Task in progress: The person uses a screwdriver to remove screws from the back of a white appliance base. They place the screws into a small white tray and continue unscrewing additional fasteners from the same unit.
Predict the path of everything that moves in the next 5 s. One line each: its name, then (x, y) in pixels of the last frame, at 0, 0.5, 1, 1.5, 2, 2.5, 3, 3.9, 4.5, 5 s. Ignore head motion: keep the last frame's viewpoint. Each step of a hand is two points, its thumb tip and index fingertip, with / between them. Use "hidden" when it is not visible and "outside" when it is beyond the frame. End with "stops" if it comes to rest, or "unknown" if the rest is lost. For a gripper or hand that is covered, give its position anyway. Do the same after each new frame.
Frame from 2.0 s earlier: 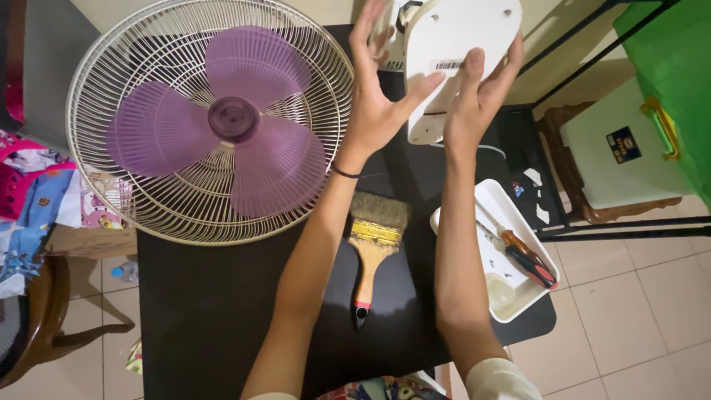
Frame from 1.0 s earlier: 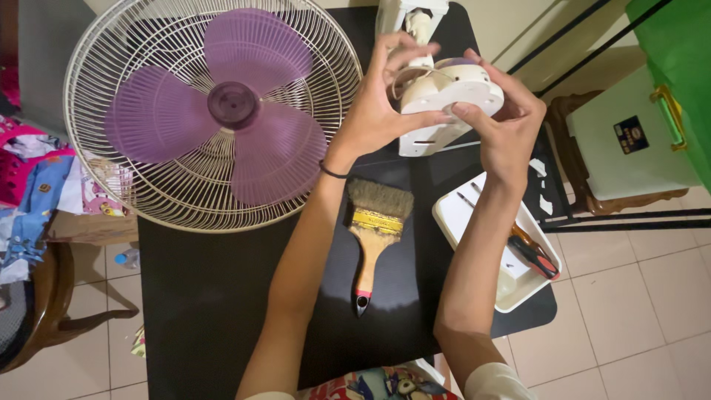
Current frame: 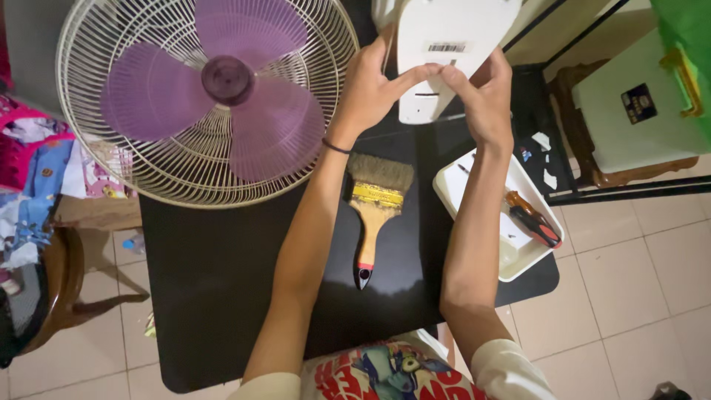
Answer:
white fan base with motor: (447, 50) (450, 52) (455, 58) (443, 71) (434, 89) (425, 87) (438, 85) (432, 90) (449, 62) (456, 63)
black and red screwdriver: (526, 218) (526, 218) (526, 218) (526, 218) (520, 212) (530, 210) (522, 153) (487, 203) (470, 198) (484, 192)
left hand: (434, 68)/(420, 20) (406, 21)/outside (467, 97)/outside (460, 96)/(430, 25) (453, 101)/(422, 47) (446, 98)/(412, 50) (459, 108)/(417, 38) (456, 99)/(418, 53) (457, 102)/(398, 4) (456, 114)/(424, 5)
right hand: (445, 72)/(457, 39) (472, 48)/(473, 29) (511, 25)/(491, 4) (484, 62)/(491, 27) (535, 222)/(533, 207) (542, 228)/(552, 211) (516, 146)/(523, 140) (470, 212)/(476, 201) (461, 208)/(470, 205) (469, 202)/(479, 200)

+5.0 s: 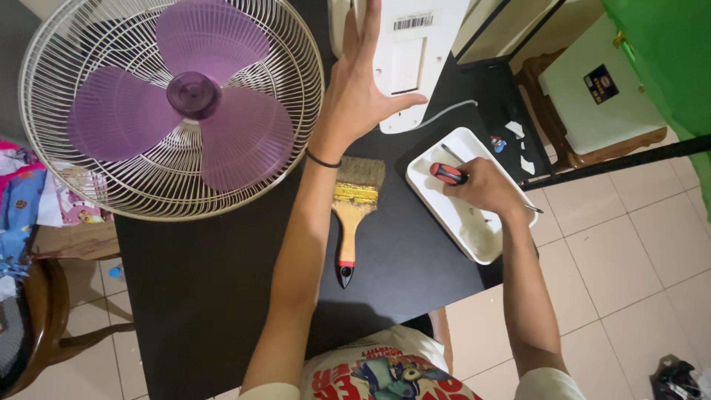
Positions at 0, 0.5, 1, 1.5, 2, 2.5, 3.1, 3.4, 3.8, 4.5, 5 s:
white fan base with motor: (411, 50) (414, 51) (423, 48) (426, 43) (428, 43) (426, 42) (432, 41) (433, 42) (429, 38) stops
black and red screwdriver: (458, 177) (523, 127) (542, 10) outside outside (507, 2) outside (498, 7) outside (633, 137) (558, 123)
left hand: (419, 101)/outside (424, 104)/outside (428, 109)/outside (430, 112)/outside (431, 110)/outside (434, 108)/outside (437, 109)/outside (436, 109)/outside (436, 106)/outside (437, 108)/outside (447, 106)/outside
right hand: (446, 189)/(456, 186) (496, 140)/(495, 132) outside/(506, 11) outside outside outside outside outside outside (686, 91)/(685, 76) (569, 113)/(576, 102)

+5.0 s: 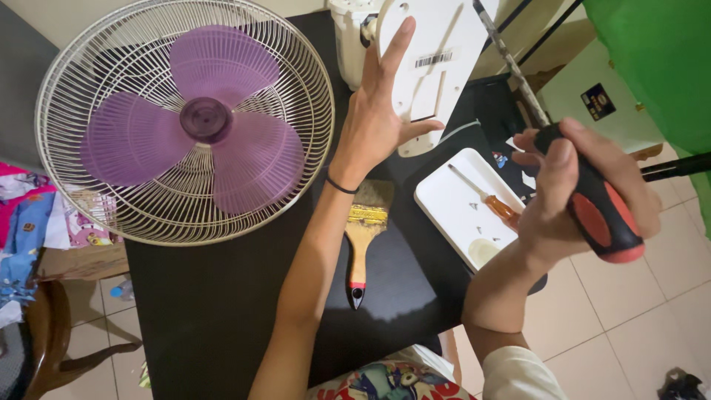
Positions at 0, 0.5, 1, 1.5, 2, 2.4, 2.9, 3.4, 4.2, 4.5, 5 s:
white fan base with motor: (433, 64) (432, 67) (445, 66) (452, 67) (453, 66) (454, 68) (454, 67) (453, 73) (449, 69) (448, 69) (440, 68)
black and red screwdriver: (561, 153) (552, 150) (638, 127) (634, 125) (643, 120) (630, 128) (637, 122) (627, 116) (618, 117) (610, 119) (615, 115)
small metal screw: hidden hidden (509, 2) outside outside (517, 2) (525, 4) (528, 12) hidden hidden hidden
left hand: (451, 127)/(403, 26) (450, 131)/(405, 29) (448, 131)/(427, 30) (451, 130)/(433, 28) (452, 129)/(434, 32) (452, 132)/(439, 34) (457, 131)/(434, 36) (458, 130)/(440, 43) (453, 128)/(432, 35) (461, 127)/(428, 36) (447, 125)/(420, 33)
right hand: (569, 139)/(575, 128) (549, 131)/(566, 130) (624, 109)/(668, 111) (652, 150)/(710, 148) outside (683, 157)/(692, 169) (667, 154)/(689, 159) (658, 155)/(685, 149) (654, 153)/(689, 139) (631, 168)/(677, 161) (654, 156)/(684, 150)

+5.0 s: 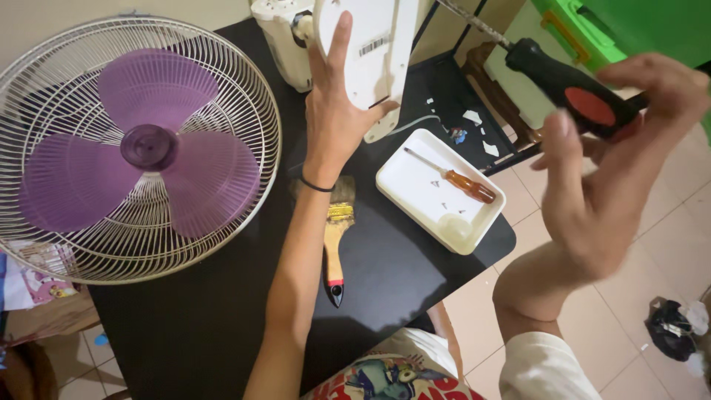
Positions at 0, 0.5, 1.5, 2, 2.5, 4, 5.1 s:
white fan base with motor: (373, 53) (383, 55) (380, 59) (382, 61) (382, 62) (389, 63) (391, 64)
black and red screwdriver: (539, 69) (553, 62) (552, 62) (552, 69) (554, 71) (542, 76) (547, 72)
left hand: (396, 108)/(342, 21) (398, 111)/(359, 25) (395, 109)/(356, 26) (397, 112)/(355, 29) (397, 115)/(358, 32) (406, 116)/(371, 35) (403, 117)/(372, 38)
right hand: (580, 102)/(606, 91) (622, 80)/(625, 79) (590, 121)/(629, 83) (625, 84)/(645, 60) (612, 98)/(613, 91) (572, 129)/(606, 92) (596, 100)/(618, 88)

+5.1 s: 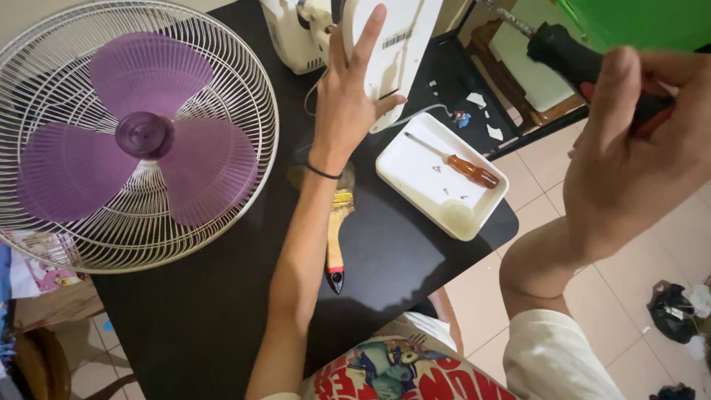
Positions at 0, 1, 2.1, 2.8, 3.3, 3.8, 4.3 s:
white fan base with motor: (394, 47) (394, 43) (396, 48) (387, 82) (394, 91) (389, 78) (389, 75)
black and red screwdriver: (558, 52) (569, 41) (563, 53) (568, 163) (508, 184) (549, 160) (511, 155)
small metal screw: hidden (448, 166) (448, 166) (448, 166) (448, 166) (458, 118) (407, 106)
left hand: (406, 103)/(374, 18) (406, 103)/(369, 14) (406, 100)/(374, 18) (399, 93)/(355, 38) (407, 77)/(370, 47) (386, 93)/(354, 46) (395, 115)/(359, 41)
right hand: (610, 81)/(634, 69) (606, 88)/(629, 68) (573, 83)/(598, 61) (607, 156)/(603, 162) (516, 174)/(514, 179) (593, 162)/(570, 158) (555, 156)/(533, 150)

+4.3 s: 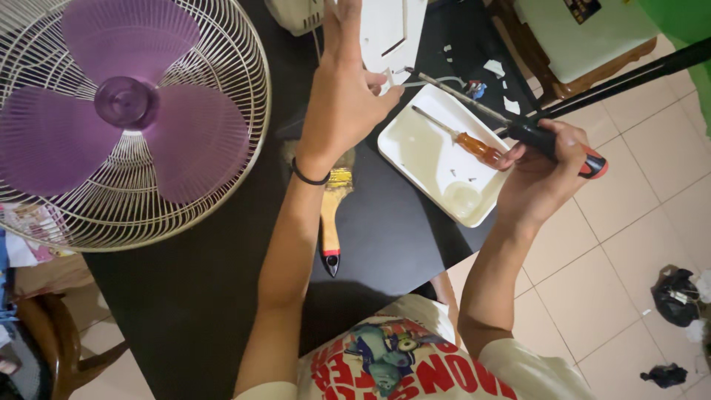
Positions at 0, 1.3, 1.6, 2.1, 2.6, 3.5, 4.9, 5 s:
white fan base with motor: (389, 31) (384, 29) (384, 26) (383, 26) (386, 28) (387, 32) (412, 1) outside
black and red screwdriver: (524, 132) (508, 131) (508, 124) (503, 112) (504, 113) (494, 116) (582, 77) (574, 69)
small metal screw: (408, 70) (386, 84) (382, 83) (380, 84) (381, 85) (377, 87) hidden hidden
left hand: (395, 81)/outside (378, 82)/outside (376, 83)/outside (374, 83)/outside (375, 83)/outside (371, 85)/outside (404, 19)/outside (405, 20)/outside
right hand: (575, 136)/(550, 128) (553, 131)/(528, 127) (553, 119)/(525, 116) (541, 100)/(512, 103) (541, 101)/(512, 104) (529, 106)/(506, 106) (638, 101)/(601, 90) (633, 90)/(597, 76)

